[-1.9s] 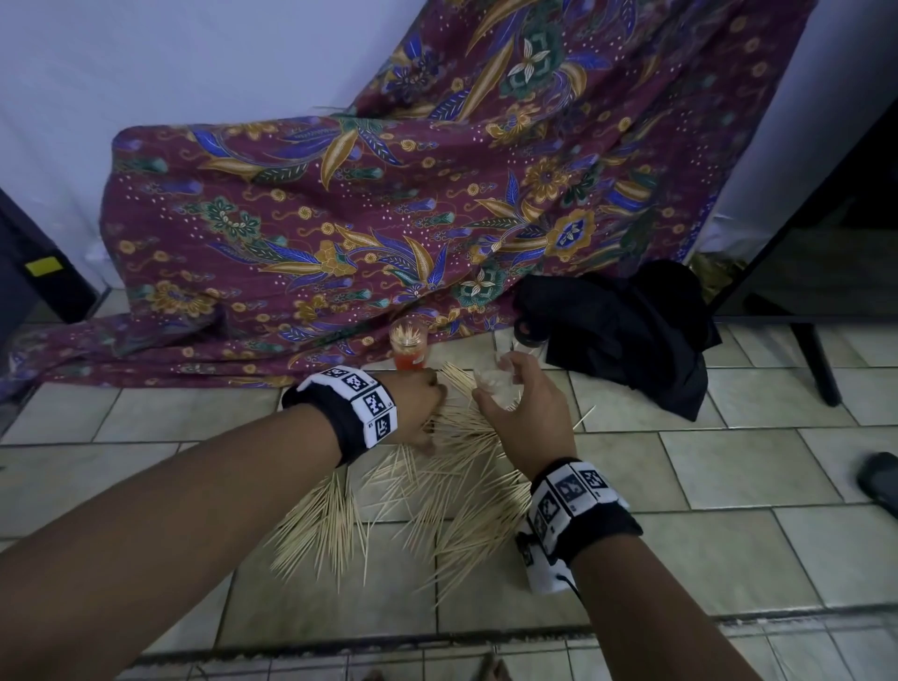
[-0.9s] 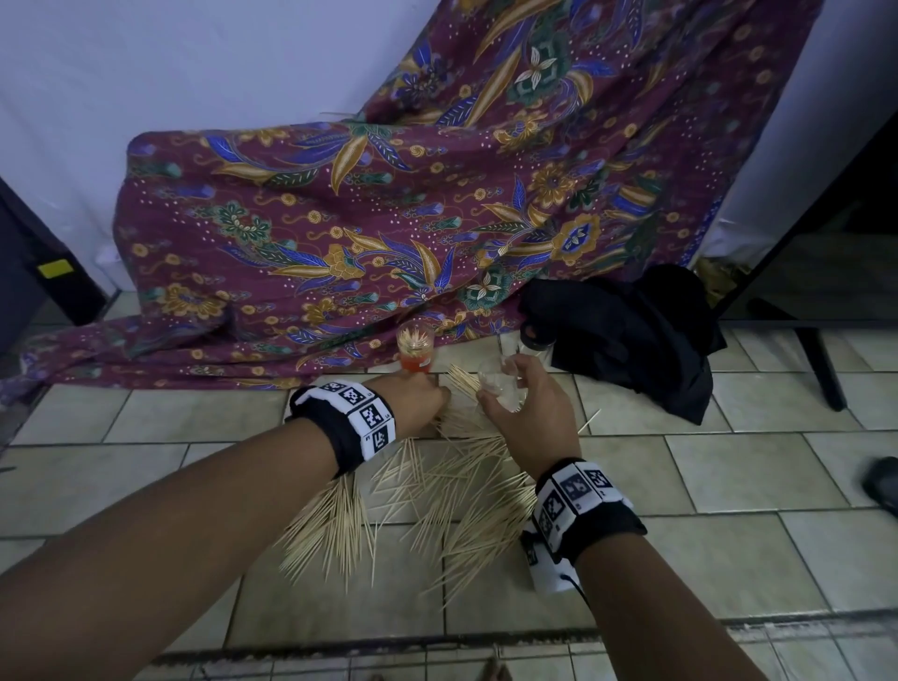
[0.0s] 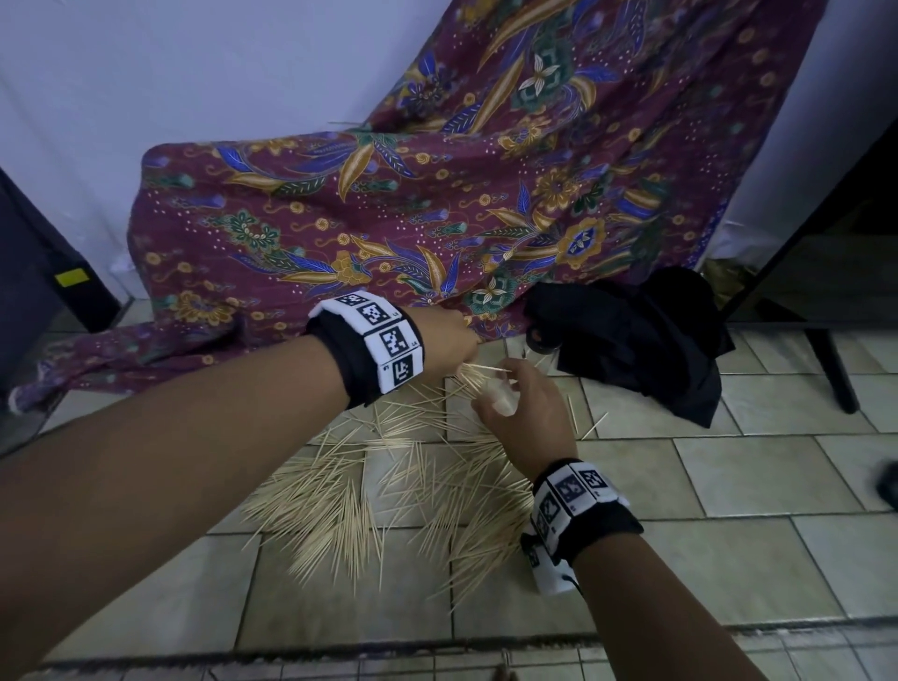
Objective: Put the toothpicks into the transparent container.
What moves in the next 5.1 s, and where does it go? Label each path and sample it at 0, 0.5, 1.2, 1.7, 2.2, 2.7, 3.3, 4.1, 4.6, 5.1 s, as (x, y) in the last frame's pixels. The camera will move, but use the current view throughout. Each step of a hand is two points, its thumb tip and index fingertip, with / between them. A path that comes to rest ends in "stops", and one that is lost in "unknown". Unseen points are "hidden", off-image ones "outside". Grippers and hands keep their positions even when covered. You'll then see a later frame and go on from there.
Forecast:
a few toothpicks: hidden hidden hidden hidden hidden hidden hidden (423, 389) (440, 346) (479, 368)
left hand: (455, 356)/(446, 364) (446, 348)/(436, 357) (473, 374)/(458, 364) (462, 345)/(474, 353) (466, 360)/(493, 352) (473, 357)/(481, 356) (417, 457)/(419, 411) (418, 423)/(426, 425) (444, 330)/(449, 329) (483, 358)/(486, 354)

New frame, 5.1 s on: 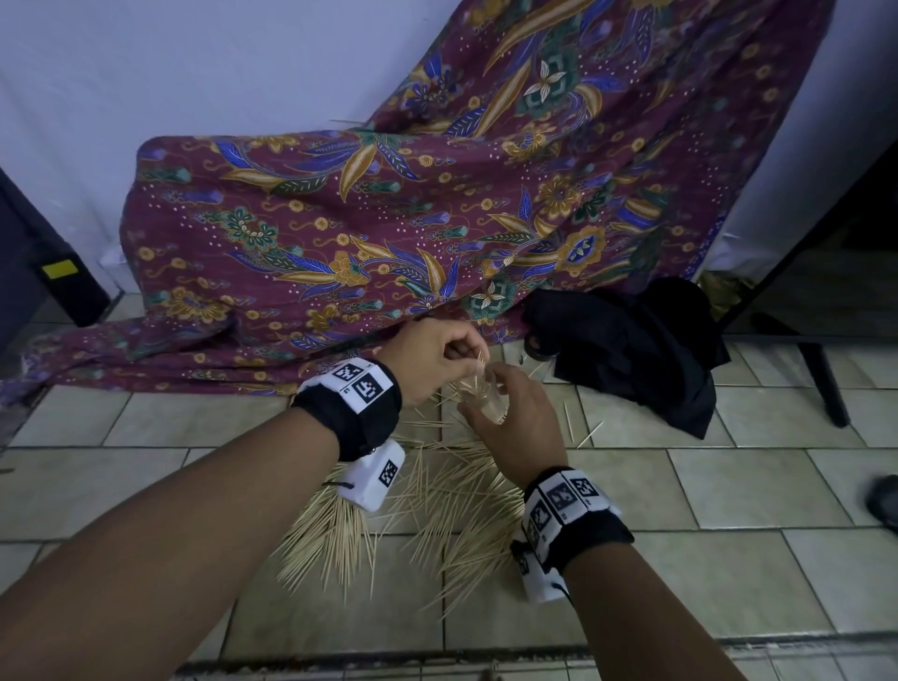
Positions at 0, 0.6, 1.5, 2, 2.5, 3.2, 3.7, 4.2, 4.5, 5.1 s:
small clear plastic container: (488, 400) (507, 396) (549, 390) (546, 390) (544, 390) (539, 390) (533, 397) stops
small bunch of toothpicks: hidden hidden hidden hidden (492, 423) (482, 390) (496, 368) (522, 377) (525, 381) (518, 378)
left hand: (482, 365)/(485, 361) (479, 358)/(484, 353) (474, 407)/(479, 403) (469, 412)/(477, 400) (452, 407)/(463, 409) (458, 382)/(462, 381) (481, 355)/(471, 359) (520, 366)/(504, 372) (523, 382)/(522, 369) (512, 350)/(533, 353)
right hand: (462, 404)/(484, 377) (482, 398)/(504, 370) (527, 397)/(550, 371) (525, 398)/(546, 373) (522, 400)/(543, 372) (518, 400)/(540, 372) (511, 406)/(529, 373) stops

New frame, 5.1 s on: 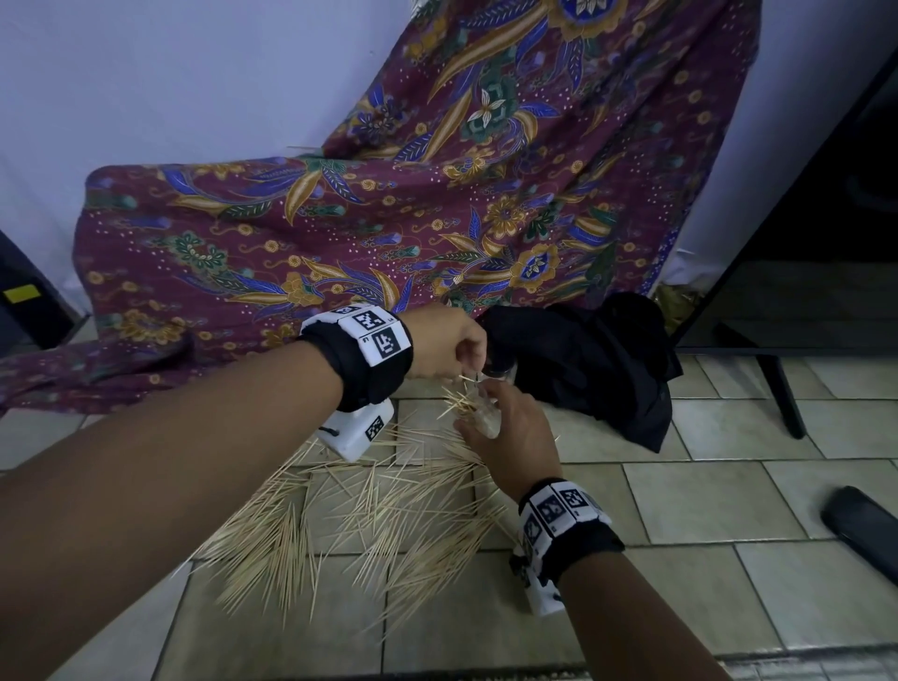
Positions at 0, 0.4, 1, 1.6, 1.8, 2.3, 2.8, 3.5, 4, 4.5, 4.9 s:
small clear plastic container: (481, 413) (481, 413) (480, 413) (484, 411) (486, 411) (512, 401) (507, 407) (499, 404) (495, 403) stops
bunch of toothpicks: hidden hidden hidden hidden hidden hidden hidden (471, 487) (456, 485) (452, 481) (450, 477)
left hand: (456, 367)/(476, 370) (482, 367)/(487, 345) (453, 393)/(465, 382) (455, 391)/(451, 391) (471, 390)/(467, 394) (463, 485)/(481, 419) (451, 506)/(451, 463) (466, 544)/(443, 478) (442, 540)/(433, 461) (427, 487)/(420, 473) (425, 467)/(433, 465)
right hand: (458, 420)/(478, 390) (456, 420)/(478, 390) (457, 421)/(479, 389) (460, 420)/(482, 388) (461, 419)/(483, 388) (490, 408)/(513, 384) (486, 414)/(510, 388) (479, 416)/(501, 387) (476, 415)/(498, 385) (472, 414)/(493, 386) (469, 412)/(492, 384)

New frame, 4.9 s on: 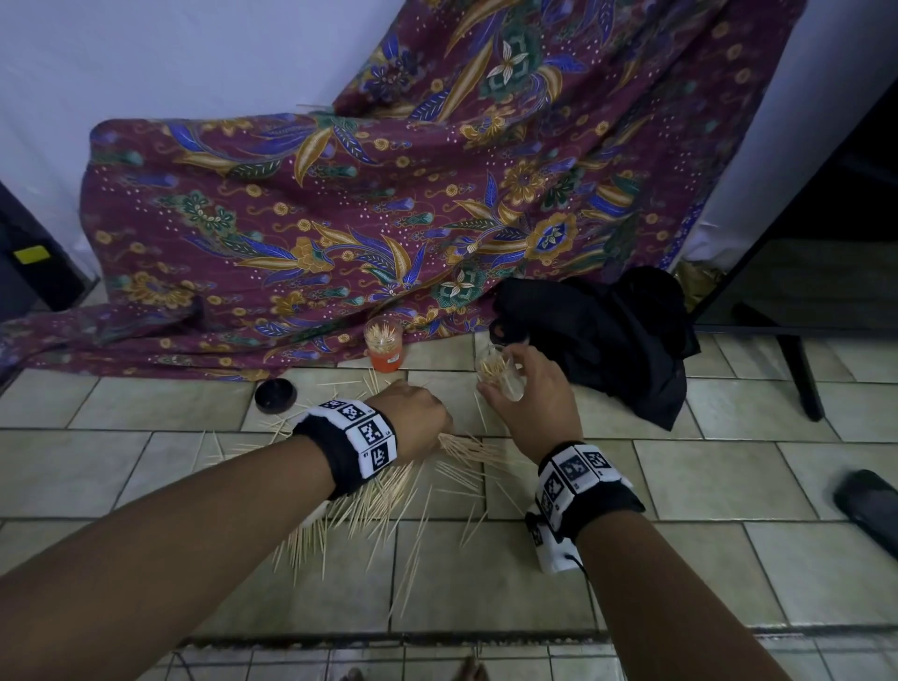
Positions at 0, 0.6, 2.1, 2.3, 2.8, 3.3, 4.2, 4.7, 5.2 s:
small clear plastic container: (501, 374) (494, 379) (487, 383) (486, 382) (488, 384) (486, 383) (487, 383) (485, 381) (493, 385)
bunch of toothpicks: (459, 448) (439, 403) (471, 359) (477, 365) (476, 369) (477, 366) (481, 362) hidden hidden
left hand: (434, 437)/(442, 436) (427, 405)/(424, 407) (467, 350)/(455, 344) (473, 358)/(461, 353) (468, 362)/(476, 360) (480, 356)/(487, 349) (473, 347)/(485, 342) (476, 353)/(482, 361) (487, 383)/(488, 382)
right hand: (480, 384)/(503, 356) (475, 388)/(497, 357) (463, 396)/(483, 364) (463, 395)/(482, 364) (464, 395)/(485, 360) (465, 392)/(486, 357) (467, 389)/(487, 360) (464, 390)/(481, 352) (466, 387)/(485, 353)

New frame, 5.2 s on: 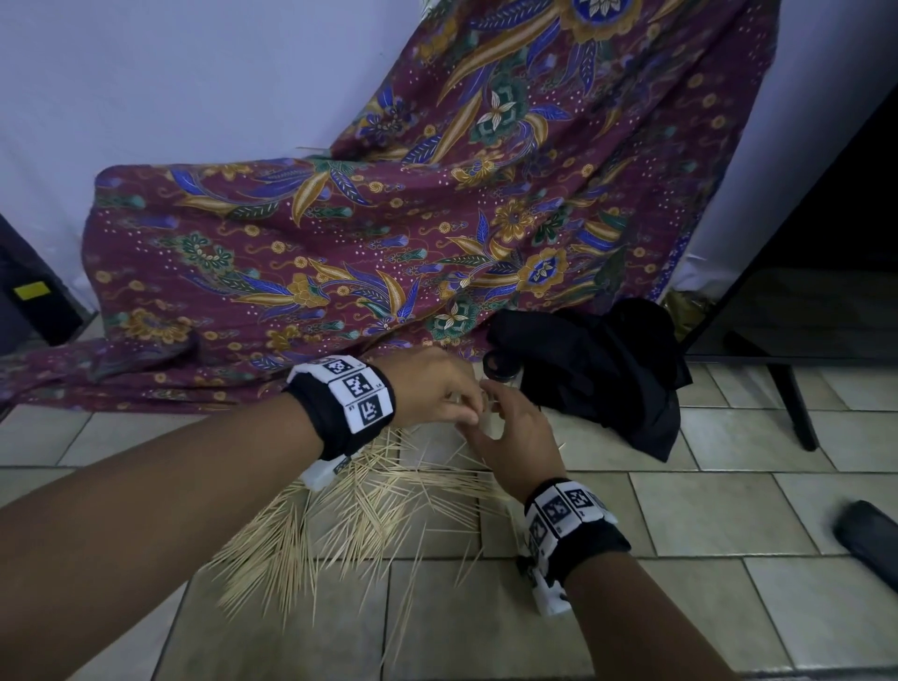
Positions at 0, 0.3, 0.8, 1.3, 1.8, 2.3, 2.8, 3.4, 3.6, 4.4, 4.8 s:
small clear plastic container: (487, 418) (487, 416) (485, 415) (483, 412) (485, 412) (451, 405) (429, 416) stops
bunch of toothpicks: hidden hidden hidden hidden hidden hidden hidden (378, 517) (387, 502) (382, 489) (389, 478)
left hand: (480, 418)/(481, 417) (477, 412)/(475, 402) (472, 393)/(478, 393) (447, 397)/(477, 390) (432, 414)/(480, 390) (387, 465)/(404, 418) (345, 538)/(368, 438) (393, 538)/(361, 460) (393, 538)/(365, 480) (368, 525)/(378, 463) (361, 485)/(366, 481)
right hand: (460, 421)/(479, 386) (461, 423)/(475, 388) (461, 419)/(476, 385) (461, 418)/(480, 383) (463, 417)/(482, 384) (431, 416)/(449, 379) (412, 430)/(430, 392) stops

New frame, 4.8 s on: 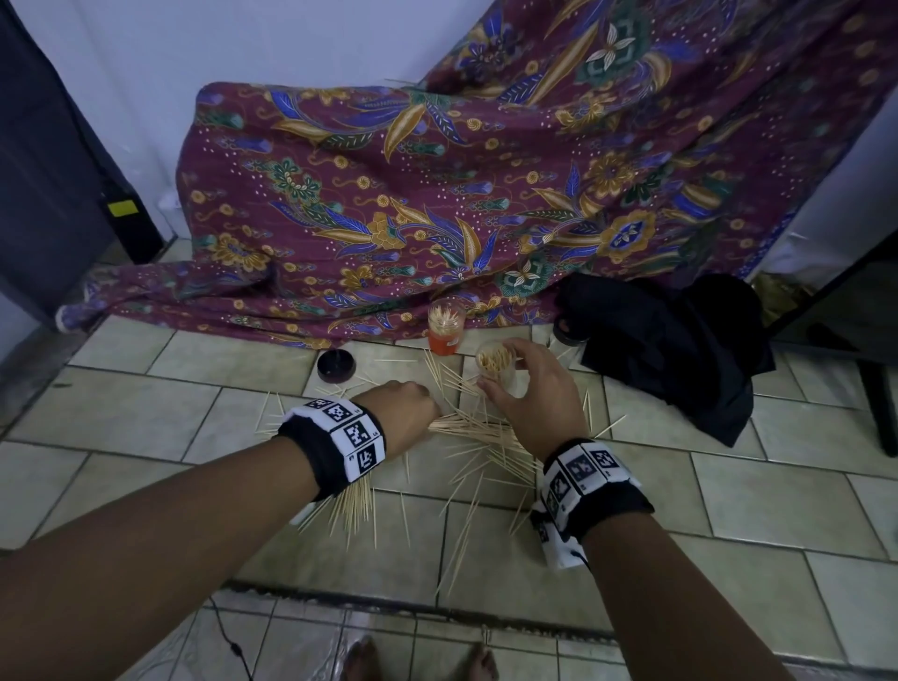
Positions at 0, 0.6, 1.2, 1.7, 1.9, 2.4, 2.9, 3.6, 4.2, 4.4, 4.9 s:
bunch of toothpicks: (449, 425) (442, 398) (467, 348) (487, 348) (490, 356) (478, 354) (488, 350) (487, 357) (482, 350) (482, 351) (489, 351)
left hand: (423, 428)/(425, 425) (429, 399)/(410, 404) (450, 341)/(447, 345) (468, 323)/(457, 320) (470, 334)/(459, 337) (455, 342)/(446, 340) (479, 349)/(496, 333) (485, 340)/(493, 346) (477, 324)/(492, 322) (489, 323)/(499, 317) (490, 313)/(496, 315)

